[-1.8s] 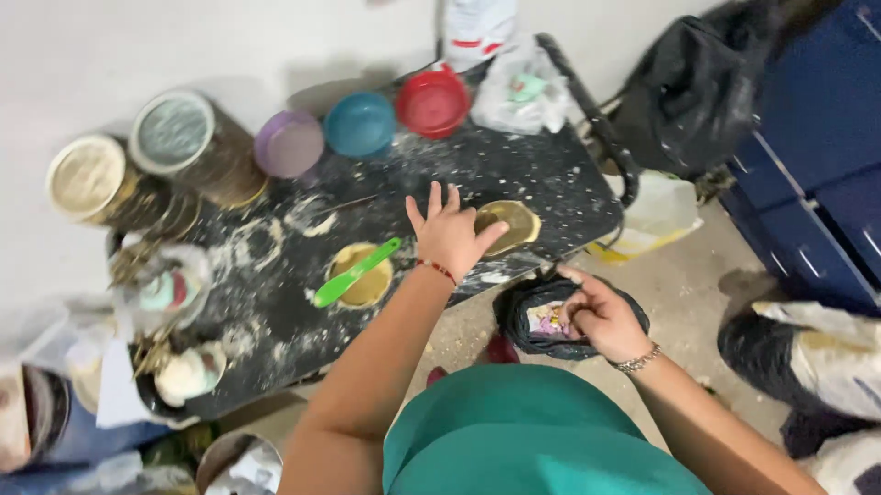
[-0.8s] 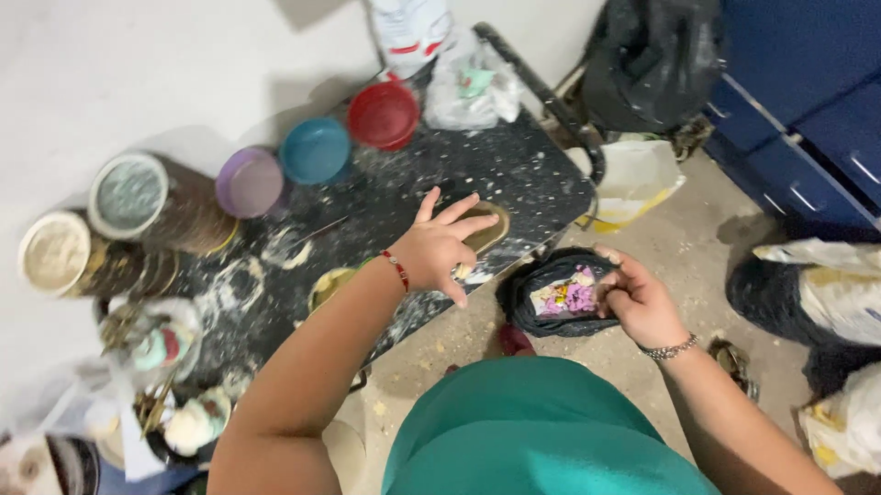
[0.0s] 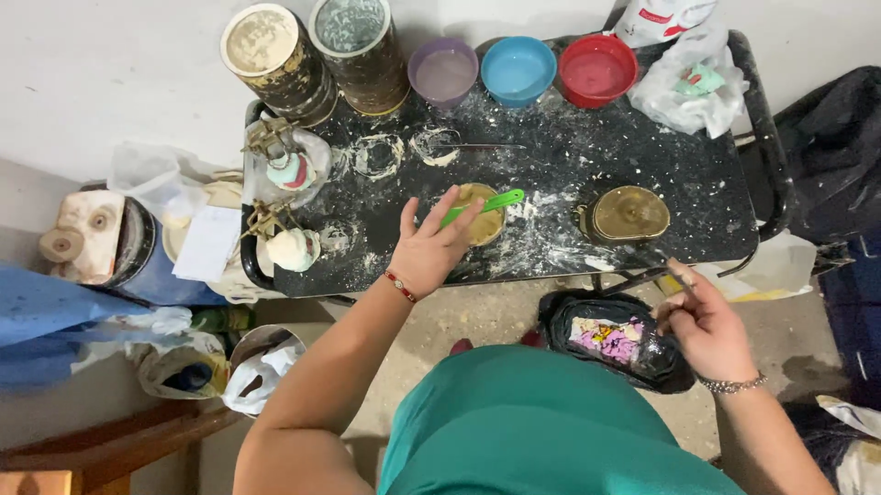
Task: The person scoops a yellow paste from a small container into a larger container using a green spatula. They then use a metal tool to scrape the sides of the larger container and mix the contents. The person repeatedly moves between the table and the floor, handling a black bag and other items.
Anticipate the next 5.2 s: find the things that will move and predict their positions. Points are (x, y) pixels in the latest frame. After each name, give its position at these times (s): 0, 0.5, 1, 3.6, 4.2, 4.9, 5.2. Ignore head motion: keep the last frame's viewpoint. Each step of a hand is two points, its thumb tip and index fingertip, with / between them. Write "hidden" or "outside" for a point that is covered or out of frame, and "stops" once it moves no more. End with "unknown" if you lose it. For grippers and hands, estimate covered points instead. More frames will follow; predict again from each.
left hand: (460, 234)/(482, 210) (461, 242)/(464, 242) (607, 239)/(574, 199) unknown
right hand: (677, 316)/(670, 264) (671, 317)/(668, 265) (648, 212)/(661, 194) outside outside outside (694, 301)/(700, 219)

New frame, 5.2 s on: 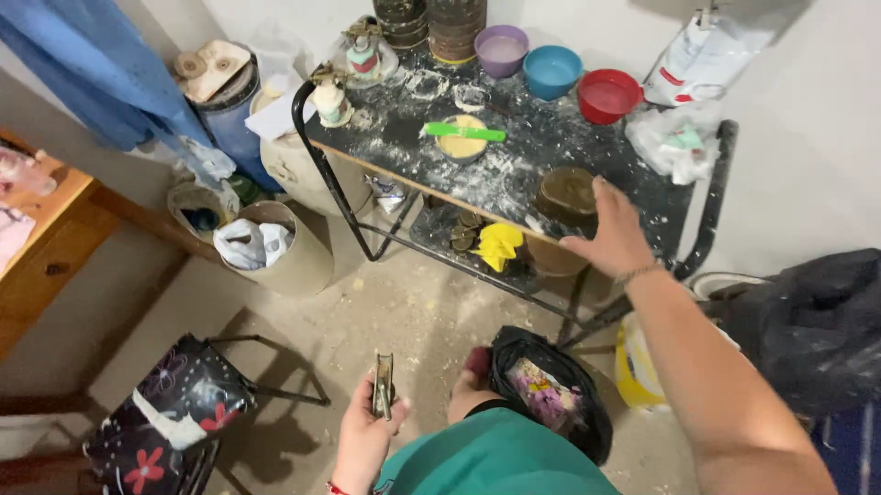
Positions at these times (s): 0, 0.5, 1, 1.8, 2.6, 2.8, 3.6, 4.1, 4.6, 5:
metal flask clamp: (383, 386) (492, 177) (574, 164) (572, 180) (572, 175) (578, 156) hidden hidden (563, 193) (565, 179)
left hand: (406, 402)/(393, 395) (500, 212)/(492, 170) (569, 191)/(577, 156) (552, 210)/(588, 167) (549, 205)/(589, 164) (548, 204)/(588, 166) (545, 212)/(584, 171) (548, 209)/(583, 166) (545, 214)/(579, 180) (545, 211)/(573, 180)
right hand: (561, 239)/(596, 180) (555, 219)/(569, 153) (565, 223)/(598, 165) (564, 230)/(607, 167) (605, 190)/(619, 149) (543, 173)/(555, 189) (535, 117)/(554, 157) (531, 158)/(550, 162) (562, 166)/(567, 161) (569, 180)/(572, 151)

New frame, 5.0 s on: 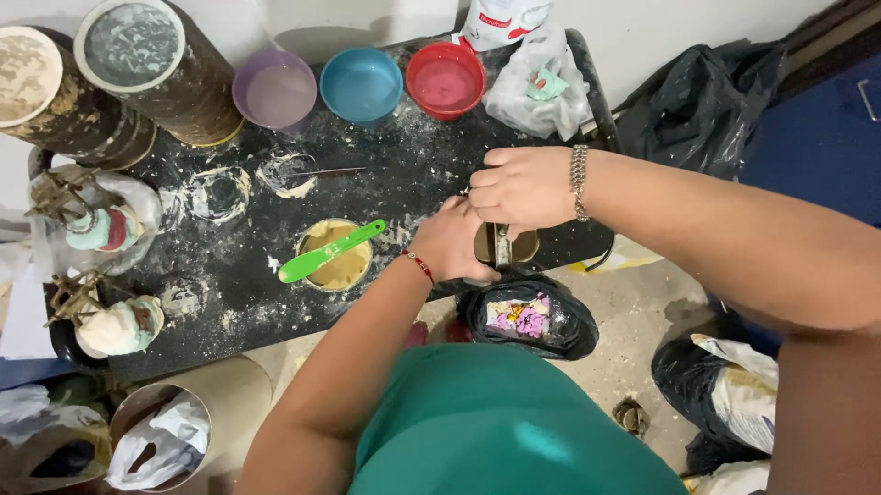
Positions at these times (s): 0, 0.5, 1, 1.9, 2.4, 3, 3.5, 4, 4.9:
left hand: (499, 280)/(492, 213) (509, 280)/(496, 196) (510, 249)/(492, 229) (508, 240)/(487, 233) (435, 299)/(424, 303) (359, 285)/(323, 214) (366, 283)/(319, 215) (407, 332)/(392, 285) (348, 314)/(321, 272)
right hand: (508, 242)/(492, 211) (508, 234)/(534, 217) (515, 237)/(510, 212) (514, 237)/(541, 234) (488, 170)/(527, 153) (373, 300)/(371, 313) (400, 308)/(411, 314) (559, 250)/(549, 241) (460, 306)/(436, 289)

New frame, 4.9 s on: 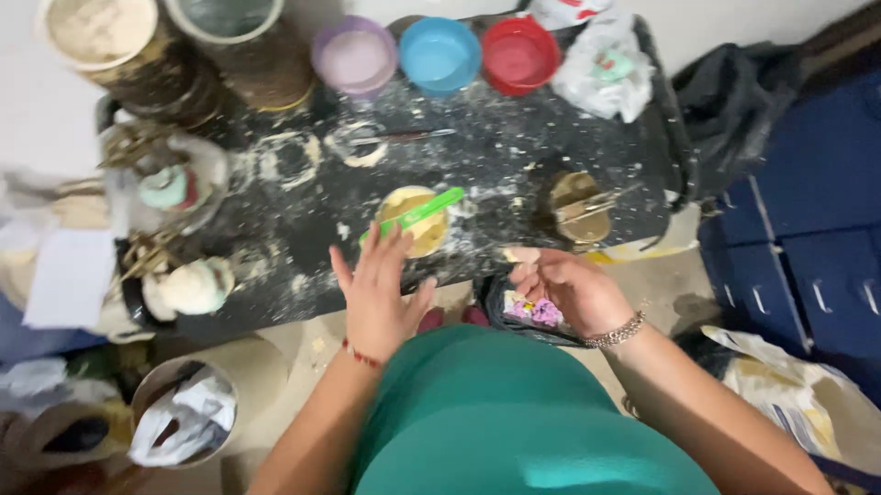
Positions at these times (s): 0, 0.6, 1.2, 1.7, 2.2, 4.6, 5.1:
brass dental flask with lid: (580, 208) (580, 208) (573, 215) (656, 343) outside hidden hidden
metal flask clamp: (593, 205) (593, 205) (577, 210) (666, 358) outside hidden hidden
left hand: (430, 280)/(412, 235) (435, 243)/(405, 179) (466, 307)/(447, 252) (517, 328)/(525, 279) (641, 358)/(653, 349) unknown
right hand: (545, 275)/(513, 260) (488, 271)/(449, 244) (593, 215)/(571, 170) (676, 371)/(685, 371) outside outside outside

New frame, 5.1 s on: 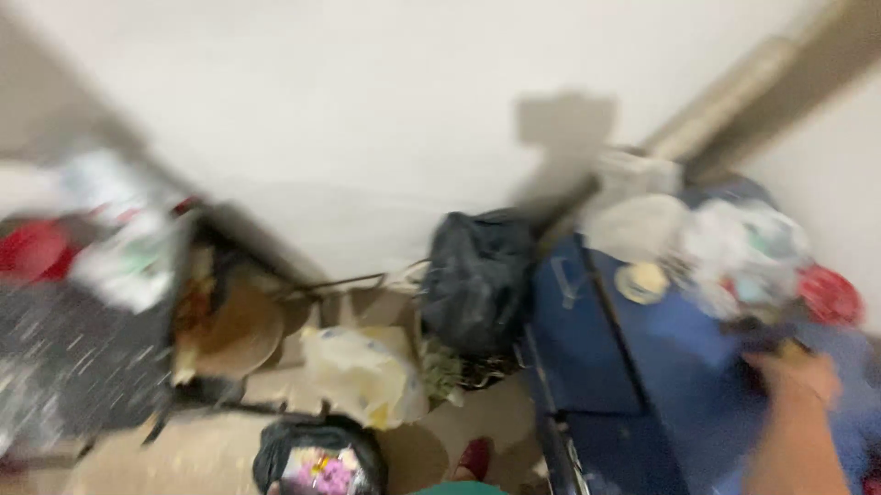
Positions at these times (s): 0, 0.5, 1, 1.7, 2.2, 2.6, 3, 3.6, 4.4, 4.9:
dark flask filled with yellow plaster: (787, 351) (451, 395) (28, 450) (17, 386) stops

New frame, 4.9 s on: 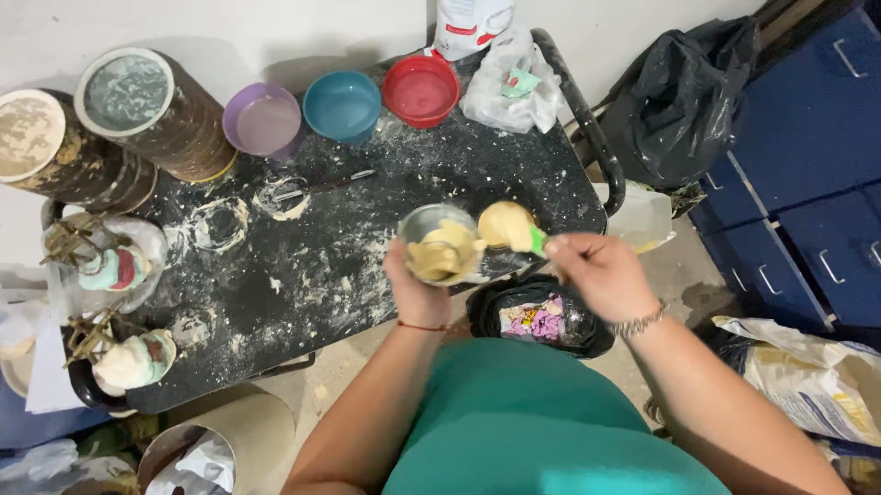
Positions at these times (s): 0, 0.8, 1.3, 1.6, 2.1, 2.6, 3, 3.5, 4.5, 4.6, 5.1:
green spatula: (531, 239) (527, 230) (491, 233) (495, 233) (521, 248) (522, 236) (492, 219) (475, 285) (528, 224) stops
gray mixing bowl of yellow paste: (440, 245) (454, 253) (469, 248) (461, 245) (444, 247) (460, 250) (469, 249) (449, 242) (432, 272) stops
left hand: (392, 241)/(425, 221) (417, 237)/(434, 213) (448, 238)/(446, 211) (428, 226)/(439, 207) (391, 237)/(429, 219) (409, 228)/(439, 214) (443, 240)/(441, 218) (409, 236)/(416, 223) (384, 260)/(411, 243) stops
right hand: (545, 240)/(552, 276) (545, 241)/(538, 229) (528, 245)/(526, 239) (534, 243)/(529, 239) (532, 259)/(517, 254) (537, 244)/(533, 232) (537, 228)/(527, 222) (495, 294)/(486, 291) (556, 232)/(545, 232) (554, 234)/(544, 235) (556, 230)/(542, 225)

